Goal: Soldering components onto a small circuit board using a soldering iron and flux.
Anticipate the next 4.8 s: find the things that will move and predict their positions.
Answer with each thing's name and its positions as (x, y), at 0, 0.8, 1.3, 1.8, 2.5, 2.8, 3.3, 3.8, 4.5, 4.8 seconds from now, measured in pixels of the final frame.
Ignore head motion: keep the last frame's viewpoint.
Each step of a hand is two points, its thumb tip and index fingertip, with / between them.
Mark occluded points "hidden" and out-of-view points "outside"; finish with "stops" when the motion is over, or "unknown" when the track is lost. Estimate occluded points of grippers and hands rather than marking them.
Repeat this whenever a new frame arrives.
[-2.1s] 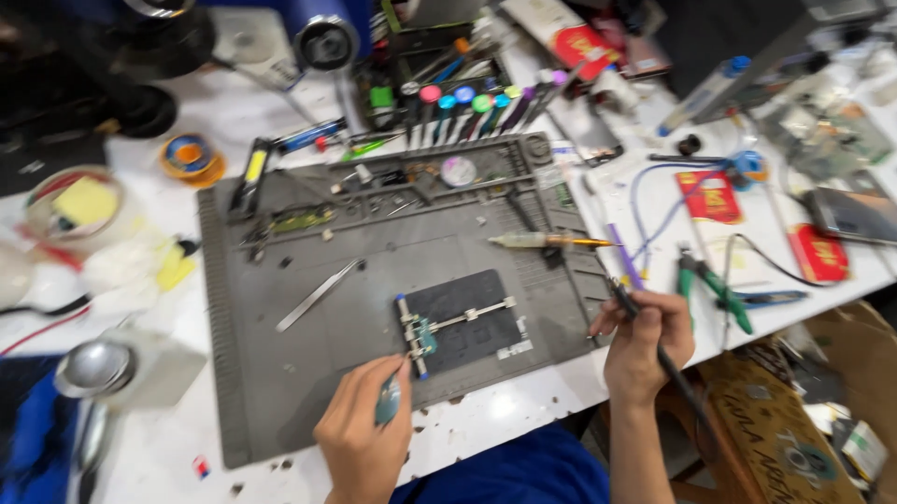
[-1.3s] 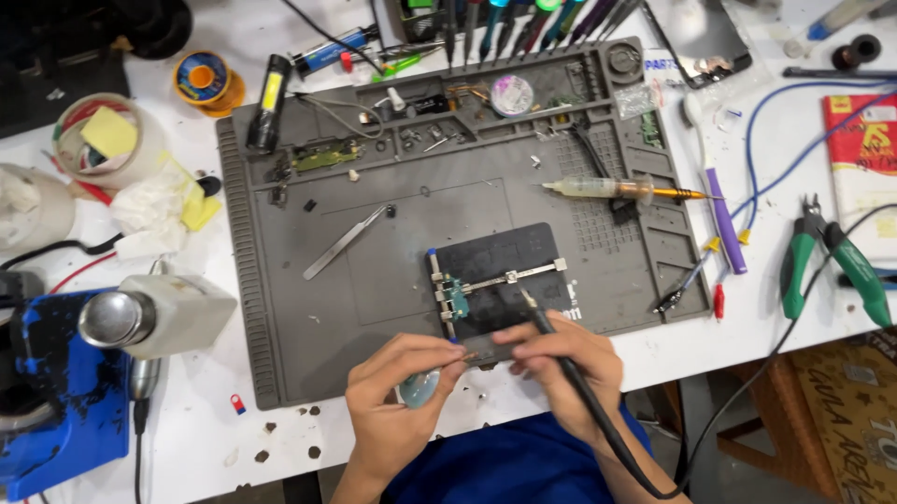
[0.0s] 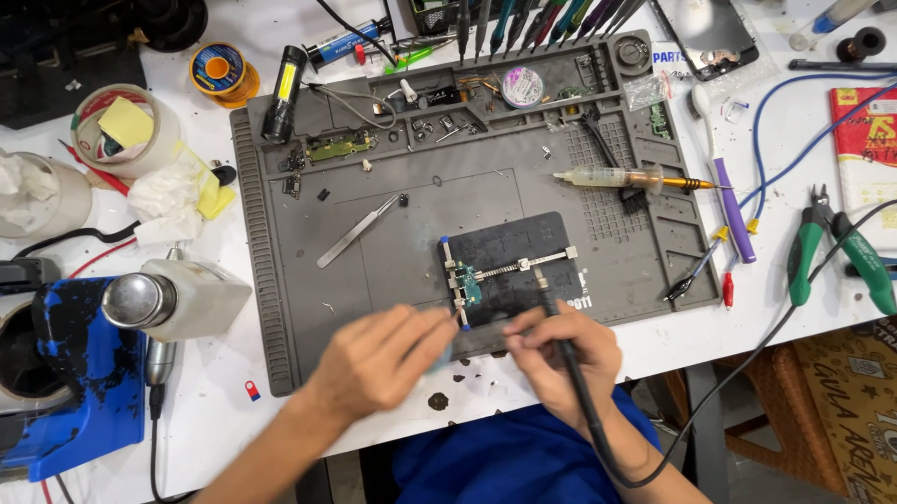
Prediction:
black soldering iron: (573, 370) (573, 343) (573, 354) (561, 347) (558, 352) (559, 352) (556, 354) stops
light blue desoldering wick spool: (440, 353) (419, 312) (421, 312) (419, 311) (420, 317) (420, 319) (418, 318) (419, 318) (418, 314) (408, 311)
left hand: (441, 333)/(449, 323) (421, 288)/(435, 291) (397, 283)/(437, 290) (407, 280)/(434, 292) (410, 299)/(433, 288) (417, 298)/(434, 292) (408, 300)/(429, 289) (410, 302)/(429, 290) (411, 293)/(431, 289) (414, 290)/(423, 289)
right hand: (513, 340)/(528, 344) (517, 310)/(519, 311) (506, 312)/(510, 315) (506, 312)/(512, 318) (500, 314)/(508, 318) (498, 314)/(508, 318) (493, 317)/(502, 317) (496, 318)/(504, 318) (497, 317)/(506, 319) (491, 319)/(497, 319)

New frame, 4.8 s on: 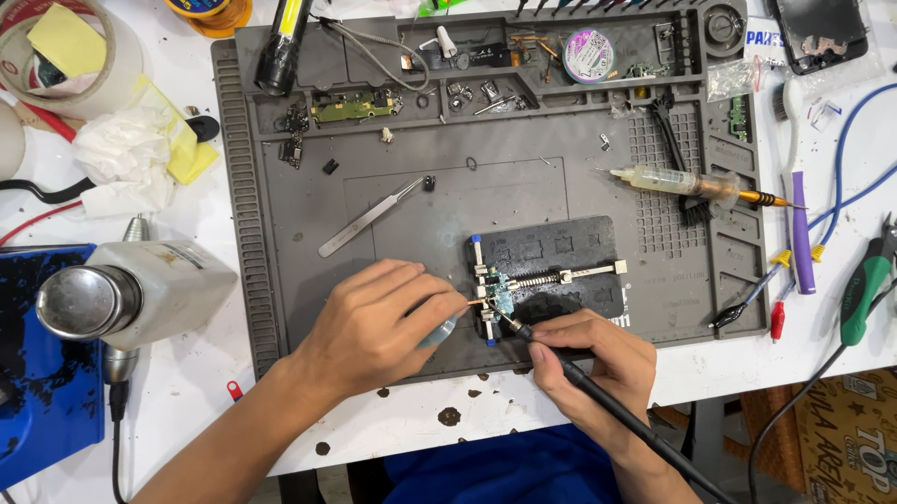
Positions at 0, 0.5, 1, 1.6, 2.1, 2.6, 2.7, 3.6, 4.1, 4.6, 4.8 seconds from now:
black soldering iron: (600, 396) (604, 396) (615, 397) (611, 400) (611, 398) (613, 398) (615, 390) (669, 429) (705, 410) outside outside
light blue desoldering wick spool: (437, 330) (443, 332) (464, 347) (464, 346) (460, 350) (455, 349) (459, 348) (473, 371) (415, 312) (415, 281) (427, 292)
left hand: (445, 305)/(456, 305) (451, 305)/(465, 306) (472, 321)/(481, 314) (466, 320)/(482, 313) (498, 352)/(469, 325) (502, 374)/(463, 328) (498, 372)/(467, 323) (517, 376)/(476, 380) (448, 307)/(418, 298) (427, 294)/(401, 265) (445, 311)/(409, 277)
right hand: (530, 344)/(537, 344) (537, 344)/(545, 343) (561, 343)/(565, 346) (542, 343)/(549, 342) (539, 345)/(547, 343) (548, 352)/(554, 345) (577, 365)/(579, 349) (681, 415)/(618, 397) (681, 327)/(701, 371) (853, 296)/outside (858, 298)/outside

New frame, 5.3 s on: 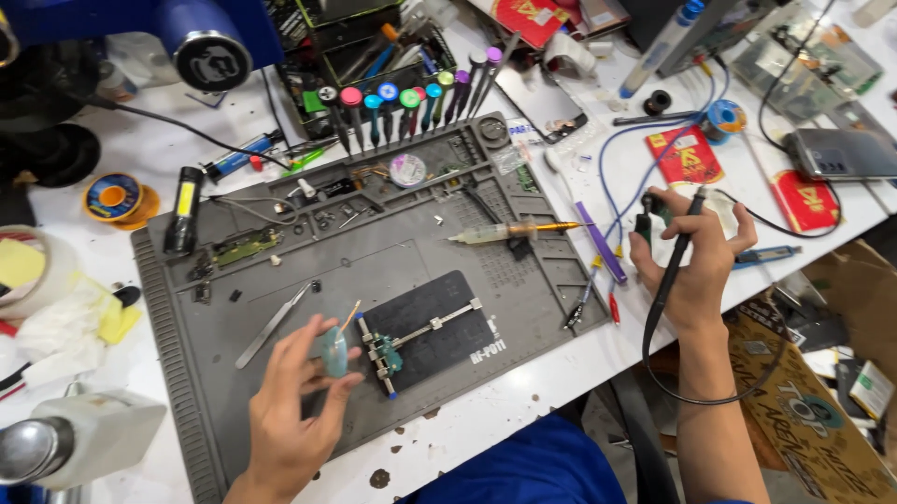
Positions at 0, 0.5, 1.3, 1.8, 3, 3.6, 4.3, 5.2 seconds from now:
black soldering iron: (676, 259) (637, 332) (476, 398) (475, 392) (467, 411) (474, 403) (487, 397) (575, 354)
light blue desoldering wick spool: (334, 353) (334, 362) (352, 385) (350, 385) (320, 411) (335, 408) (335, 416) (339, 403)
green-handled wire cutters: (649, 227) (585, 275) (437, 382) (442, 384) (434, 400) (444, 396) (446, 380) (625, 223)
left hand: (348, 373)/(312, 320) (342, 363)/(327, 342) (359, 387)/(346, 369) (377, 403)/(342, 362) (354, 402)/(340, 406) (355, 389)/(355, 401) (360, 393)/(354, 405) (359, 377)/(357, 396)
right hand: (639, 232)/(670, 236) (597, 290)/(611, 284) (413, 392)/(441, 376) (421, 396)/(453, 377) (414, 412)/(450, 397) (425, 410)/(461, 397) (444, 392)/(469, 386) (566, 312)/(553, 296)

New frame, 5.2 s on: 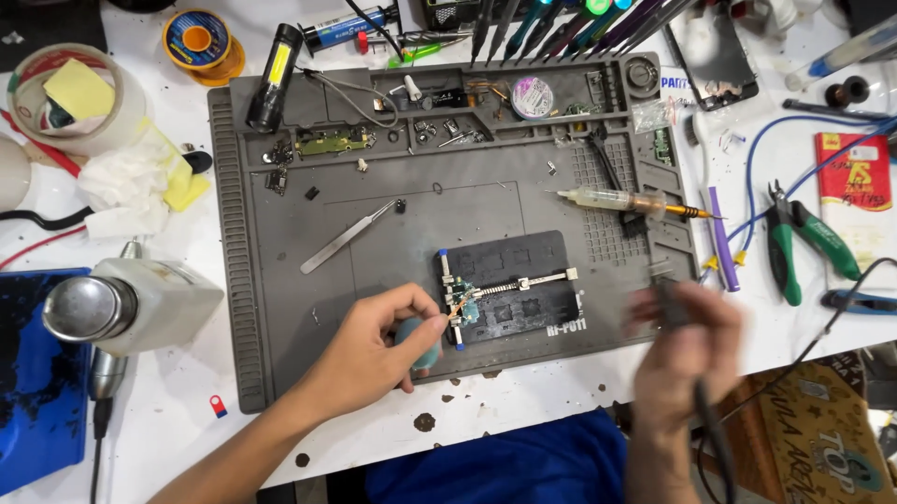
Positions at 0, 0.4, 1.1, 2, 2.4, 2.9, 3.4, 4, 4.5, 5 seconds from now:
black soldering iron: (690, 364) (578, 382) (568, 370) (570, 381) (570, 383) (572, 384) (572, 386) (570, 391) stops
light blue desoldering wick spool: (416, 343) (415, 342) (416, 347) (418, 347) (418, 351) (432, 360) (432, 368) stops
left hand: (444, 322)/(436, 341) (440, 318)/(428, 338) (440, 319)/(429, 342) (445, 321)/(431, 342) (446, 325)/(431, 346) (461, 343)/(447, 358) (458, 344)/(446, 366) stops
right hand: (690, 315)/(683, 294) (524, 344)/(531, 334) (511, 331)/(518, 328) (503, 333)/(514, 330) (501, 339)/(513, 334) (500, 342)/(512, 338) (501, 345)/(513, 342) (501, 349)/(514, 347) stops

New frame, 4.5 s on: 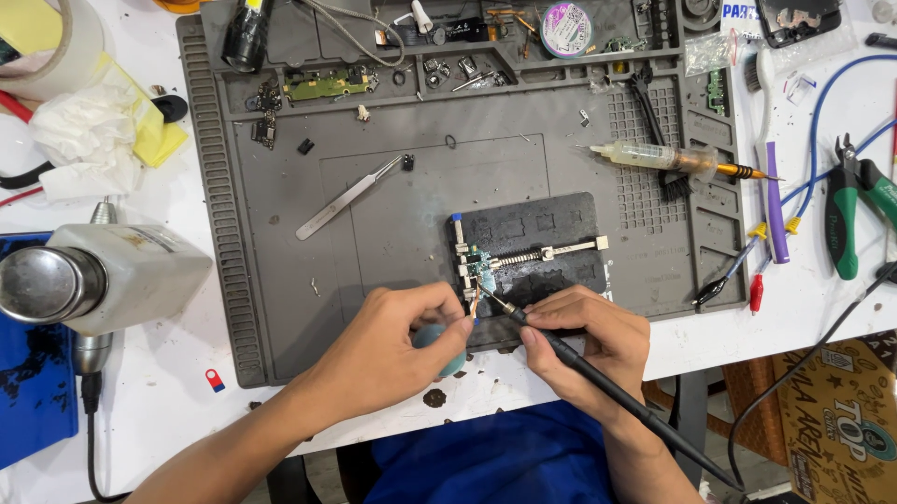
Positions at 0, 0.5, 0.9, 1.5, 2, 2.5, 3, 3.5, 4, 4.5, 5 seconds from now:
light blue desoldering wick spool: (439, 349) (437, 351) (439, 351) (438, 352) (438, 351) (437, 349) (438, 347) (428, 334) (422, 315) (430, 322) (431, 322)
left hand: (471, 322)/(458, 348) (471, 324)/(454, 349) (471, 325)/(456, 351) (472, 328)/(452, 352) (477, 334)/(454, 345) (477, 332)/(450, 327) (487, 344)/(448, 291) (478, 337)/(443, 262) (461, 303)/(433, 243) (472, 314)/(444, 253) (471, 310)/(446, 254)
right hand: (519, 329)/(532, 327) (517, 334)/(531, 331) (516, 333)/(529, 327) (518, 329)/(529, 325) (520, 331)/(529, 326) (518, 331)/(531, 325) (521, 327)/(530, 321) (518, 324)/(529, 315) (556, 322)/(564, 316) (530, 324)/(540, 317) (522, 325)/(533, 315)

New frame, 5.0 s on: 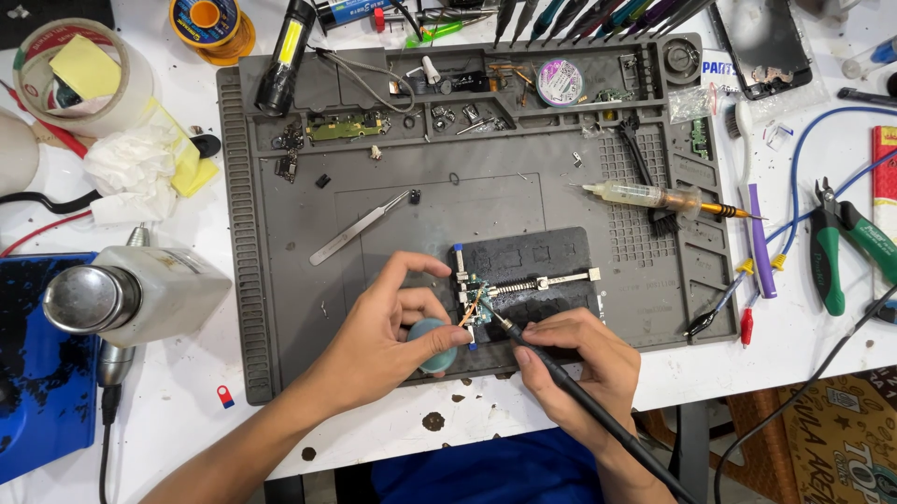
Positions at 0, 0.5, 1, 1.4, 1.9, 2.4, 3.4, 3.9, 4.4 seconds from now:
black soldering iron: (580, 396) (579, 397) (570, 391) (567, 390) (568, 392) (567, 396) (569, 391) (559, 387) (560, 385)
light blue desoldering wick spool: (432, 344) (431, 344) (418, 322) (414, 320) (413, 318) (413, 318) (408, 315) (410, 326) (412, 323)
left hand: (469, 333)/(448, 281) (469, 331)/(447, 279) (451, 308)/(430, 268) (446, 301)/(423, 263) (445, 301)/(422, 262) (445, 302)/(421, 262) (443, 303)/(421, 266) (446, 313)/(430, 276) (443, 306)/(429, 273)
right hand: (518, 348)/(529, 340) (513, 346)/(524, 339) (507, 343)/(516, 333) stops

